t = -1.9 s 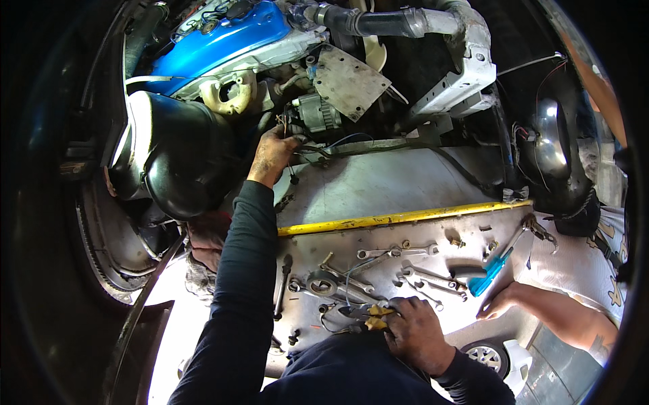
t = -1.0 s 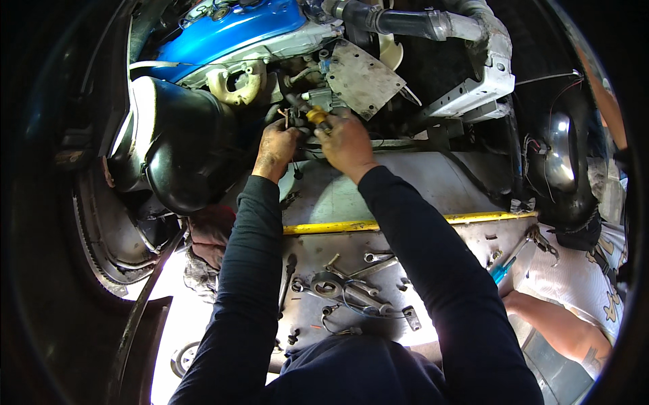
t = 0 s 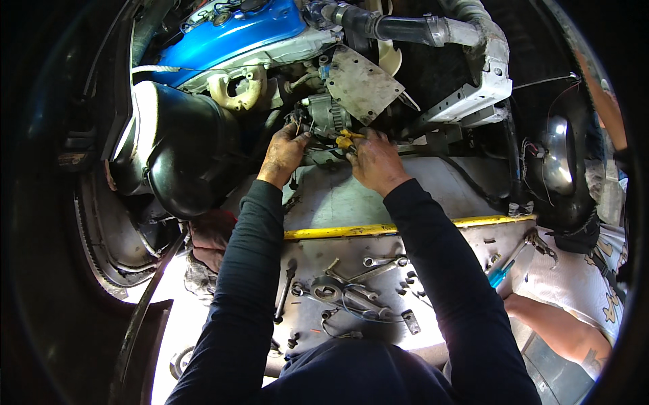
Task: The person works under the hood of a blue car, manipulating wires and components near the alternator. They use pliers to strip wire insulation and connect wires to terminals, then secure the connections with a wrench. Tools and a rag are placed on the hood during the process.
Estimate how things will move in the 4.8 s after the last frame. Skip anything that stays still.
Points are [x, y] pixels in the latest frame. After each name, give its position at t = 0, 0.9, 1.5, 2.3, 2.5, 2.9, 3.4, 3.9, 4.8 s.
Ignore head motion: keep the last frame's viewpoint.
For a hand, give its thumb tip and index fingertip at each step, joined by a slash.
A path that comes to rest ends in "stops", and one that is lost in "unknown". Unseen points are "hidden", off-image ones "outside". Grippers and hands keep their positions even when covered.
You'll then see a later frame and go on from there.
yellow-handled pliers: [347, 140] [333, 147] [329, 145] [350, 162] [357, 239] [351, 295] [358, 296] stops
right hand: [351, 157]/[358, 141] [336, 160]/[345, 151] [325, 156]/[335, 155] [351, 177]/[353, 182] [369, 264]/[376, 242] [363, 313]/[362, 298] [312, 124]/[309, 117] [307, 128]/[303, 121] [316, 127]/[311, 127]

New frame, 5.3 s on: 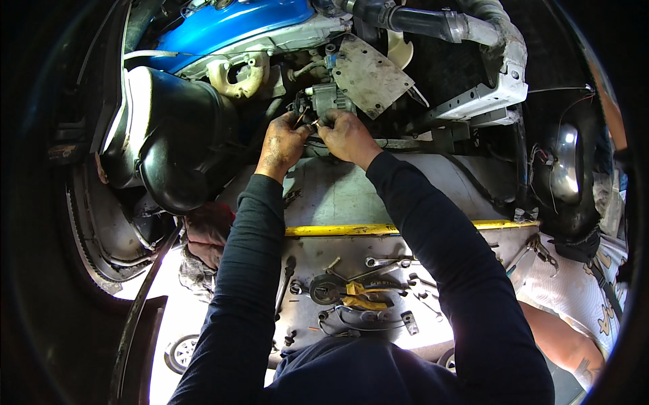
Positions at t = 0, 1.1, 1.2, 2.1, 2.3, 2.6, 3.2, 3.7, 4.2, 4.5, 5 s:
right hand: [317, 128]/[322, 127] [324, 123]/[323, 126] [327, 118]/[327, 116] [323, 127]/[323, 123] [322, 130]/[319, 126] [316, 131]/[319, 128] [321, 134]/[319, 124] [319, 132]/[320, 131] [316, 131]/[316, 119] [314, 124]/[315, 123] [319, 131]/[319, 119]

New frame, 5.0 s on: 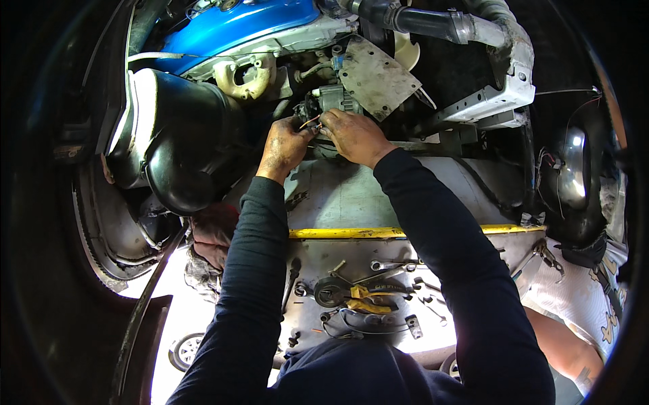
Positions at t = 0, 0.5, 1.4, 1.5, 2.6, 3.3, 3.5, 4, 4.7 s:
roll of black electrical tape: [329, 293] [329, 293] [329, 293] [329, 293] [329, 293] [328, 286] [327, 288] [314, 150] [314, 148]
wire bundle with black connector: [309, 122] [313, 123] [305, 127] [308, 129] [295, 129] [292, 133] [289, 134] [286, 131] [292, 139]
left hand: [314, 129]/[308, 131] [316, 133]/[309, 129] [312, 130]/[303, 131] [311, 131]/[299, 135] [293, 142]/[287, 143] [286, 139]/[281, 132] [284, 141]/[284, 137] [279, 154]/[286, 149] [303, 154]/[296, 151]
right hand: [325, 133]/[326, 121] [321, 128]/[321, 134] [319, 132]/[317, 126] [319, 135]/[316, 126] [358, 304]/[354, 285] [343, 308]/[340, 297] [341, 303]/[340, 289] [317, 162]/[312, 161] [320, 154]/[319, 156]

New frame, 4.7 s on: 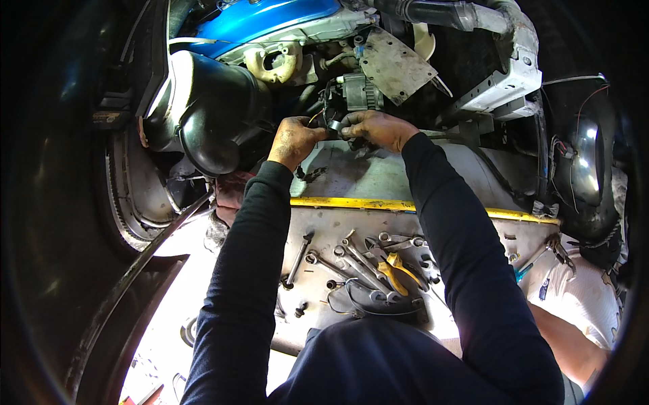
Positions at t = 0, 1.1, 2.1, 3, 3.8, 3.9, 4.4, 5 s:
roll of black electrical tape: [336, 129] [335, 128] [342, 144] [321, 144] [319, 114] [318, 110] [327, 113] [316, 119]
wire bundle with black connector: [315, 119] [317, 122] [305, 118] [310, 146] [314, 139] [313, 138] [315, 140] [309, 138]
left hand: [325, 133]/[319, 130] [325, 133]/[316, 130] [315, 120]/[314, 119] [305, 132]/[309, 132] [318, 133]/[312, 128] [315, 129]/[309, 123] [324, 110]/[321, 103] [311, 108]/[306, 104]
right hand: [340, 134]/[340, 136] [352, 132]/[341, 133] [345, 134]/[340, 145] [327, 133]/[318, 140] [327, 100]/[332, 115] [325, 98]/[327, 111] [324, 108]/[333, 116] [313, 124]/[320, 125]

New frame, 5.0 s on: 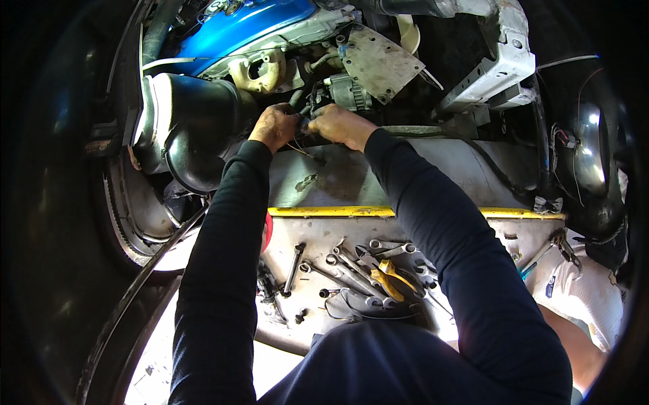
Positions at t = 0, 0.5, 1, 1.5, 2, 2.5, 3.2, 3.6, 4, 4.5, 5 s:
roll of black electrical tape: [305, 125] [306, 103] [305, 114] [306, 120] [306, 123] [302, 123] [293, 103] [300, 105] [299, 100] [310, 124] [292, 100]
wire bundle with black connector: [299, 145] [299, 143] [303, 144] [309, 143] [318, 135] [300, 134] [295, 134] [292, 134] [309, 108] [299, 107] [305, 107]
left hand: [298, 114]/[293, 111] [303, 117]/[297, 111] [306, 121]/[298, 104] [304, 127]/[305, 115] [311, 141]/[310, 106] [296, 103]/[294, 114] [300, 98]/[293, 107] [307, 119]/[307, 126] [302, 94]/[290, 102] [304, 131]/[301, 128] [305, 112]/[296, 111]
right hand: [300, 130]/[309, 131] [311, 99]/[310, 115] [314, 117]/[317, 115] [311, 114]/[315, 111] [312, 113]/[312, 109] [308, 111]/[309, 107] [309, 111]/[311, 105] [312, 111]/[314, 106] [313, 108]/[314, 105] [309, 109]/[310, 106] [314, 112]/[317, 106]

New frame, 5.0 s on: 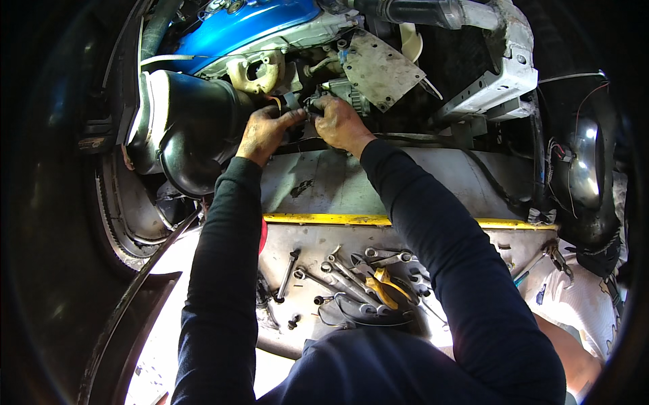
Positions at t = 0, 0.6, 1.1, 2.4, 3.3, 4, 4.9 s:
roll of black electrical tape: [290, 103] [296, 101] [300, 129] [308, 144] [322, 125] [368, 127] [361, 309]
wire bundle with black connector: [303, 111] [302, 115] [296, 113] [295, 125] [303, 102] [304, 125] [299, 125]
left hand: [303, 116]/[293, 115] [301, 113]/[300, 121] [298, 123]/[288, 118] [298, 127]/[293, 123] [308, 111]/[300, 113] [316, 115]/[313, 119] [296, 134]/[301, 130]
right hand: [311, 117]/[315, 110] [313, 116]/[314, 109] [306, 118]/[308, 114] [305, 129]/[310, 145] [310, 107]/[305, 114] [360, 105]/[351, 108] [389, 312]/[397, 289]

